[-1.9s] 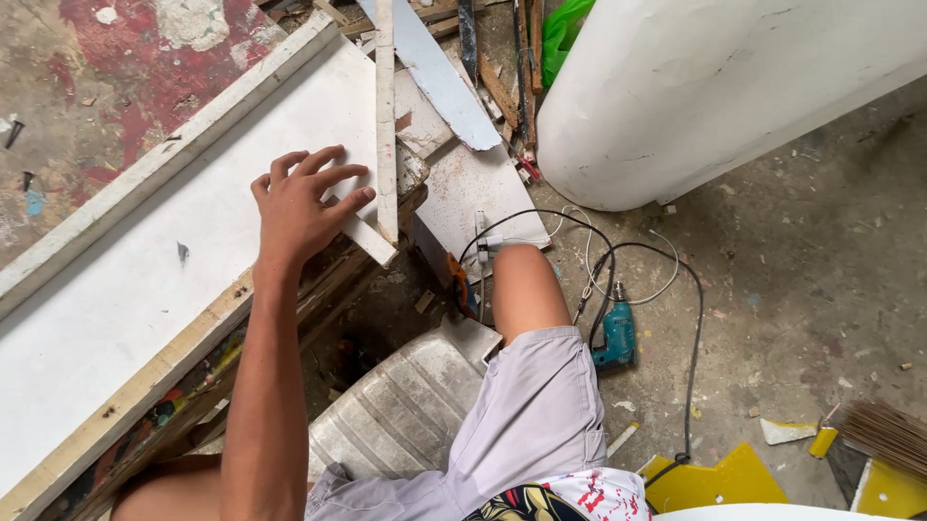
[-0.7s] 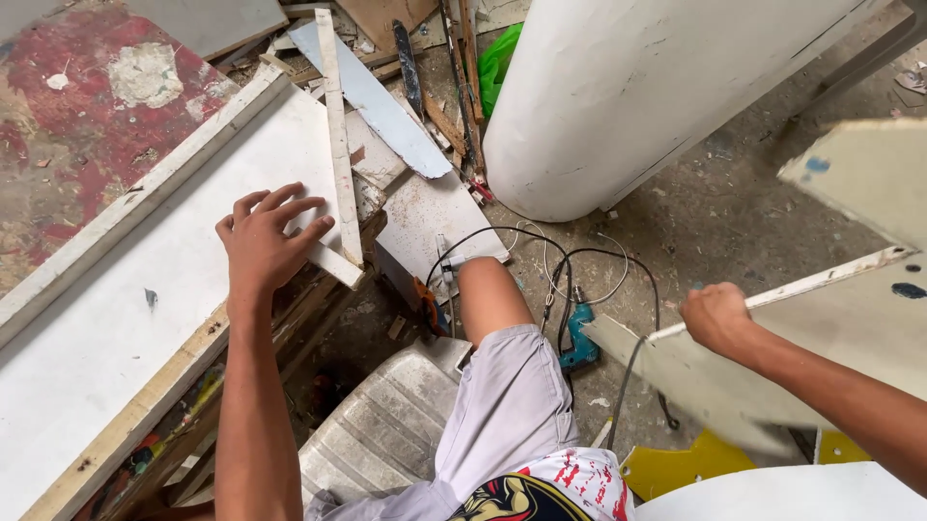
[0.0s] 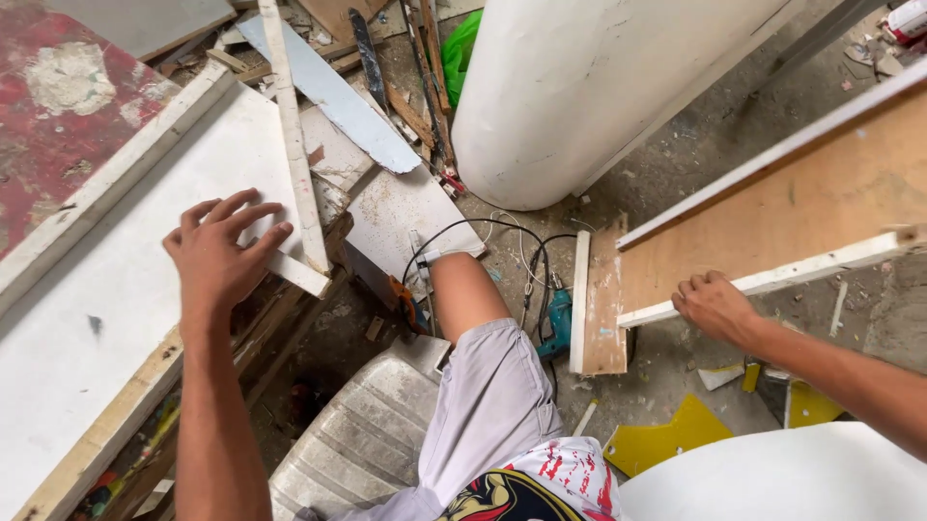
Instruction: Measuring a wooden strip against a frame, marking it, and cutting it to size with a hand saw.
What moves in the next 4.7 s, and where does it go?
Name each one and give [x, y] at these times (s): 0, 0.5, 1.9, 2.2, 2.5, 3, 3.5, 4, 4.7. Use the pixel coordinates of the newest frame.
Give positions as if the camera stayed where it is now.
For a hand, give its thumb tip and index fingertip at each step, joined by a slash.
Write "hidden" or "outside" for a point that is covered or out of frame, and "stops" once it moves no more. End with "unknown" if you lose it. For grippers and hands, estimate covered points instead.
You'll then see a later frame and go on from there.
arrow-shaped plywood panel with white trim: [775, 217] [780, 235] [763, 229] [763, 228] [760, 223] [752, 207] [701, 193] [680, 130] [667, 119]
right hand: [693, 301]/[690, 299] [684, 330]/[673, 323] [700, 327]/[673, 313] [708, 323]/[685, 310] [704, 319]/[686, 307] [716, 292]/[702, 280] [637, 242]/[641, 249] [582, 182]/[589, 190] [523, 221]/[514, 212]

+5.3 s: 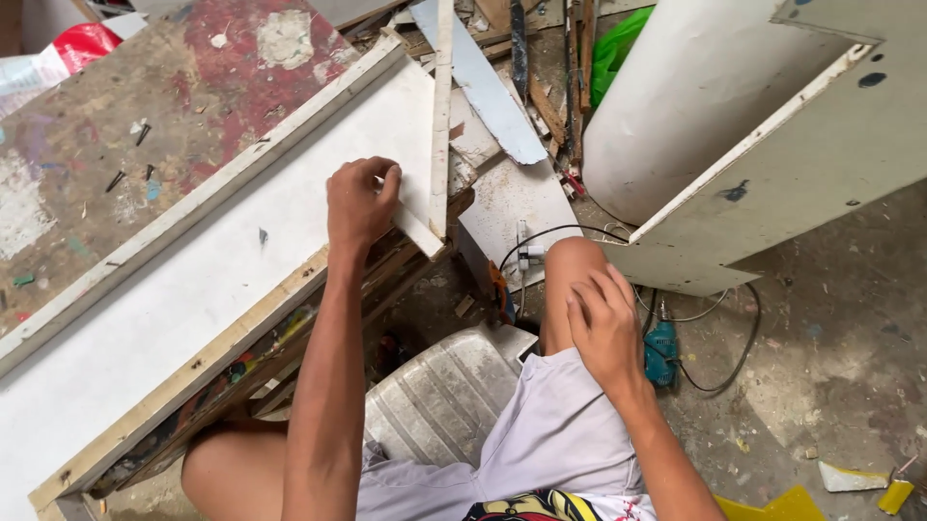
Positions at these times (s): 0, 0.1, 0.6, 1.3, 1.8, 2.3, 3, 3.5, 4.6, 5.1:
left hand: [396, 169]/[400, 171] [398, 170]/[399, 173] [402, 167]/[396, 172] [436, 179]/[395, 172] [437, 179]/[396, 173] [437, 179]/[396, 174] [434, 177]/[396, 174] stops
right hand: [570, 298]/[573, 285] [535, 266]/[529, 259] [434, 208]/[448, 204] [430, 208]/[446, 201] [429, 208]/[445, 201] [430, 207]/[447, 200] [429, 210]/[446, 204] [427, 207]/[447, 205] [445, 184]/[447, 211] [434, 191]/[444, 211]

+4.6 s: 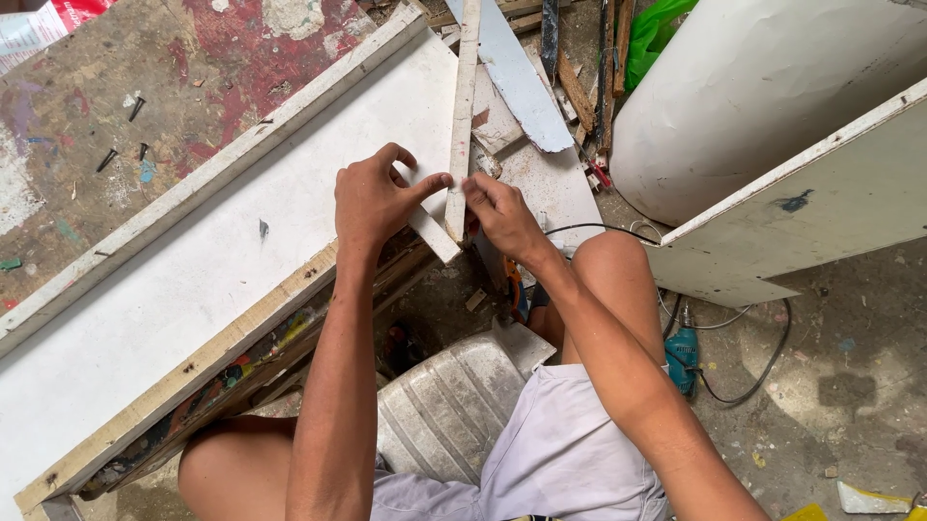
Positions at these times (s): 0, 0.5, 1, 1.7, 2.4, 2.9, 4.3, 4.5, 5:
white wooden strip: [463, 104] [463, 104] [463, 104] [463, 104] [459, 71] [445, 59] [343, 192] stops
hand saw with orange handle: [501, 268] [501, 268] [501, 268] [504, 259] [739, 221] [820, 262] [523, 190] [520, 206] [523, 205]
left hand: [453, 177]/[412, 168] [452, 177]/[412, 169] [451, 178]/[414, 169] [454, 168]/[423, 158] [391, 143]/[462, 90] [518, 95]/[539, 59] [468, 126]/[464, 154] stops
right hand: [468, 183]/[467, 210] [456, 193]/[465, 214] [514, 276]/[515, 275] [510, 308]/[524, 316] [758, 337]/[769, 337] [758, 428]/[793, 447] [565, 326]/[558, 337] [558, 342]/[554, 353] [574, 348]/[569, 358]

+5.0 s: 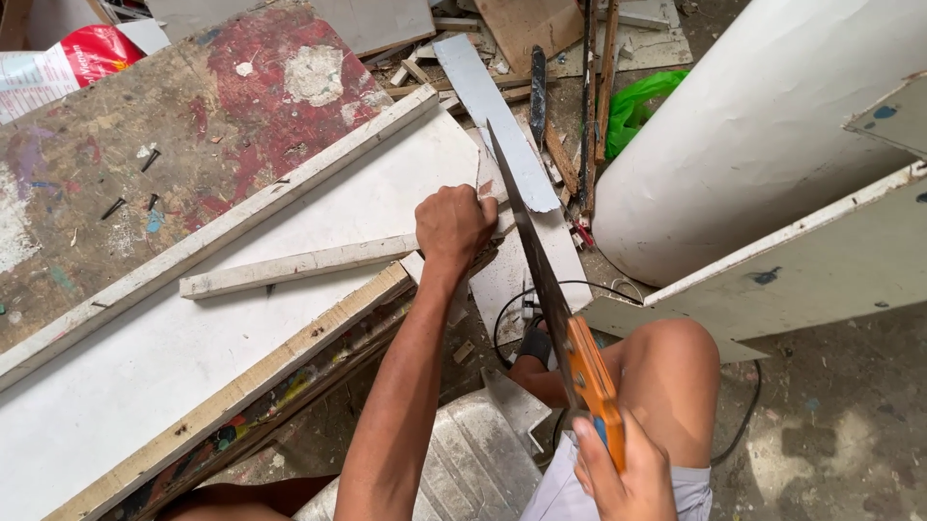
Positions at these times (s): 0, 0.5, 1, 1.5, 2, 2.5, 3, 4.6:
hand saw with orange handle: [547, 289] [553, 302] [527, 232] [524, 211] [527, 229] [576, 346] [542, 268] [565, 338]
right hand: [583, 419]/[576, 428] [591, 439]/[586, 454] [557, 339]/[569, 377] [569, 323]/[581, 332] [558, 335]/[566, 328] [569, 358]/[580, 300] [579, 383]/[589, 330] [615, 473]/[626, 421]

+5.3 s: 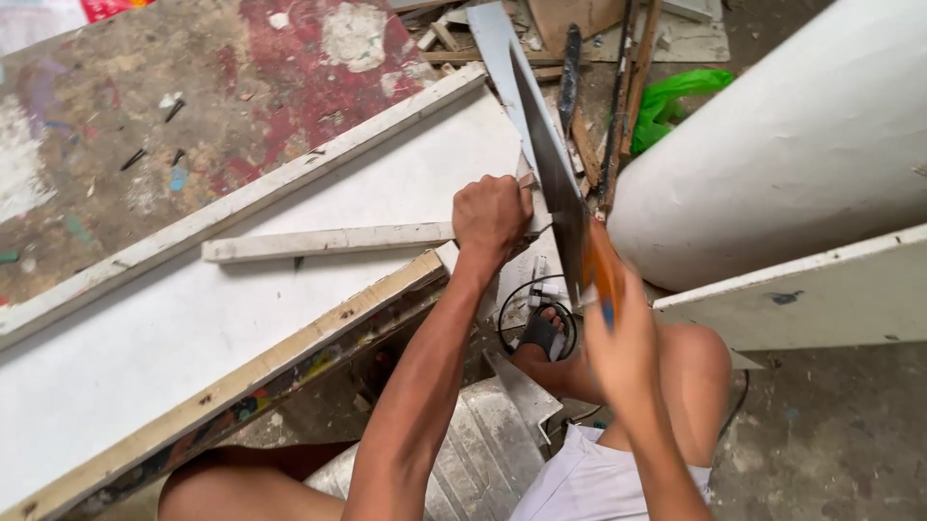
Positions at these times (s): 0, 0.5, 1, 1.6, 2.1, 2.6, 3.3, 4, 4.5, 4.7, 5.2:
hand saw with orange handle: [566, 203] [596, 319] [615, 350] [636, 382] [597, 305] [580, 249] [611, 347] [601, 310] [598, 326] [559, 177] [538, 249]
left hand: [518, 189]/[511, 214] [515, 184]/[510, 214] [532, 172]/[512, 211] [528, 176]/[513, 214] [520, 178]/[512, 214] [526, 176]/[510, 214] [521, 177]/[510, 213] [518, 186]/[507, 216] [517, 184]/[507, 213] [522, 184]/[506, 209] [523, 195]/[511, 210]
right hand: [601, 315]/[605, 273] [640, 426]/[649, 383] unknown

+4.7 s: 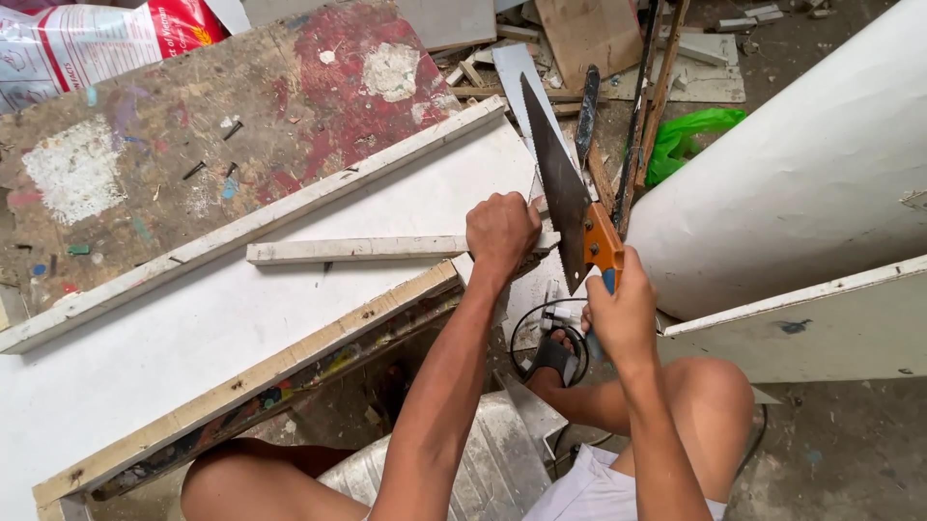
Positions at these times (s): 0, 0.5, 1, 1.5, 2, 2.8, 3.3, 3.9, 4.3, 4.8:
white wooden strip: [404, 247] [402, 234] [414, 246] [416, 229] [479, 162] [522, 188] [521, 185] [535, 190] stops
hand saw with orange handle: [565, 195] [546, 264] [571, 258] [539, 301] [576, 286] stops
left hand: [534, 205]/[519, 227] [535, 215]/[523, 228] [542, 210]/[530, 230] [379, 243]/[397, 230] [474, 140]/[483, 133] [533, 198]/[533, 170] [530, 207]/[533, 173] [542, 225]/[543, 175] [543, 222]/[549, 176] [533, 225]/[546, 179]
right hand: [596, 291]/[594, 269] [562, 319]/[576, 297] [566, 306]/[577, 301] [530, 327]/[524, 316] [566, 300]/[552, 278] [521, 305]/[521, 289] [520, 307]/[522, 289] [520, 299]/[524, 289] stops

